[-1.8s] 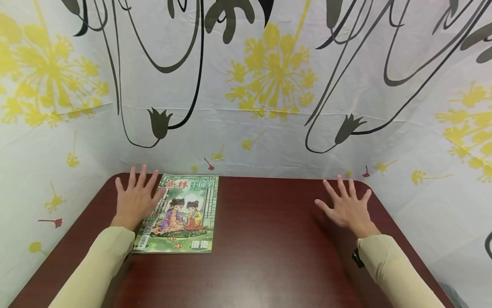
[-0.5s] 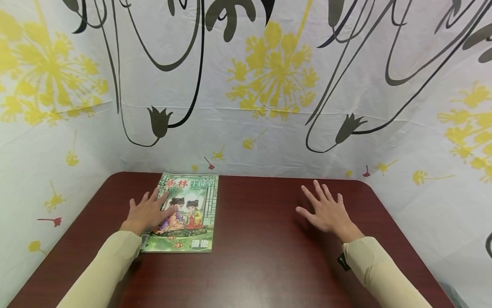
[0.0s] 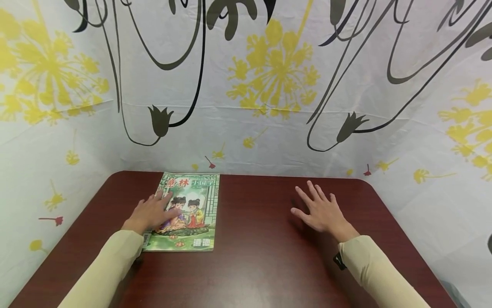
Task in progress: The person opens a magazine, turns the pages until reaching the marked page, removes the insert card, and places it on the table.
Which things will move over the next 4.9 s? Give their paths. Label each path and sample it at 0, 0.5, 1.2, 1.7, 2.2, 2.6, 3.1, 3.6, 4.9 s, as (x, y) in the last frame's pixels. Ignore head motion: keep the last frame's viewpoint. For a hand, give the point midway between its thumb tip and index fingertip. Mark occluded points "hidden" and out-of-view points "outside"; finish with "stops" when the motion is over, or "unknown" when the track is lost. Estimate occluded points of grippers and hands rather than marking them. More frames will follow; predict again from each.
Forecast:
magazine with green illustrated cover: (184, 210) (194, 211) (208, 212) (216, 213) (222, 213) (232, 215) (237, 215) (243, 216) (251, 215)
left hand: (181, 202) (190, 203) (204, 204) (213, 205) (220, 205) (229, 207) (234, 207) (240, 210) unknown

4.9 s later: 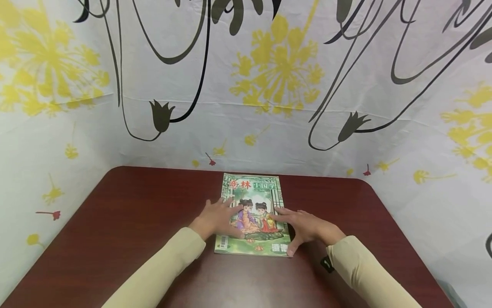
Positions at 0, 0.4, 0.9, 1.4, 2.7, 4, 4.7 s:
magazine with green illustrated cover: (251, 213) (252, 213) (253, 213) (253, 213) (253, 214) (249, 213) (240, 210)
right hand: (282, 234) (283, 234) (282, 234) (281, 233) (295, 212) (284, 235) (284, 236)

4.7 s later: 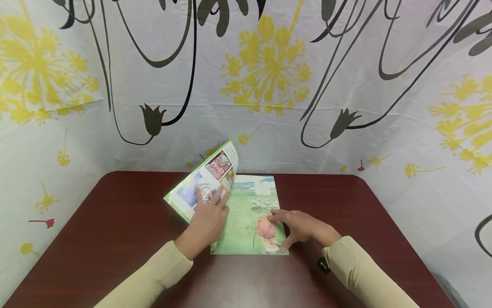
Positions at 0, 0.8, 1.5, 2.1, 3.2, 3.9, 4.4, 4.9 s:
magazine with green illustrated cover: (234, 210) (224, 212) stops
left hand: (228, 216) (227, 221) (225, 221) (234, 229) (243, 246) (238, 242) (241, 232) (241, 220)
right hand: (279, 234) (279, 234) (279, 234) (278, 233) (275, 229) (274, 226) (282, 213) (284, 214)

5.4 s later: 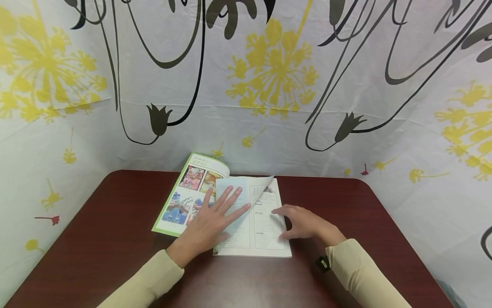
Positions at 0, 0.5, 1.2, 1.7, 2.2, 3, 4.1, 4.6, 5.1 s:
left hand: (244, 221) (240, 224) (231, 232) (229, 228) (227, 227) (235, 230) (239, 234) stops
right hand: (280, 225) (282, 237) (282, 238) (281, 239) (281, 238) (280, 236) (278, 233) (279, 231) (279, 228)

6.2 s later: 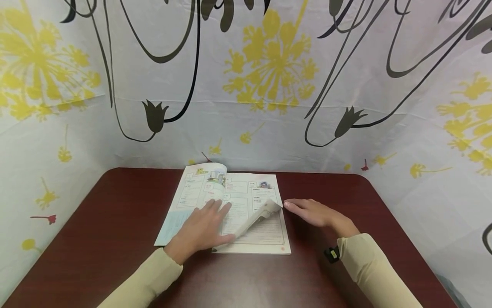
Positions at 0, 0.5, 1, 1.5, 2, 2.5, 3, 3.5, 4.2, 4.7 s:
right hand: (291, 202) (286, 208) (280, 220) (279, 229) stops

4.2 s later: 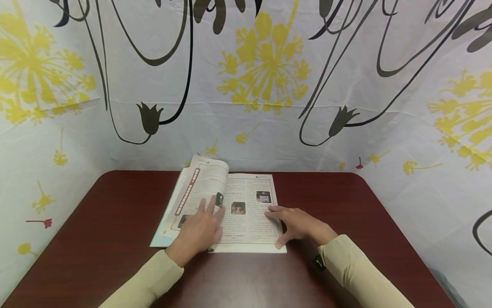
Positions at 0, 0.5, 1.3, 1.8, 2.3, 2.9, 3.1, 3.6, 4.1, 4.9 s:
left hand: (226, 217) (223, 217) (222, 216) (224, 217) (241, 228) (247, 233) (247, 234) (248, 238) (245, 236) (240, 232)

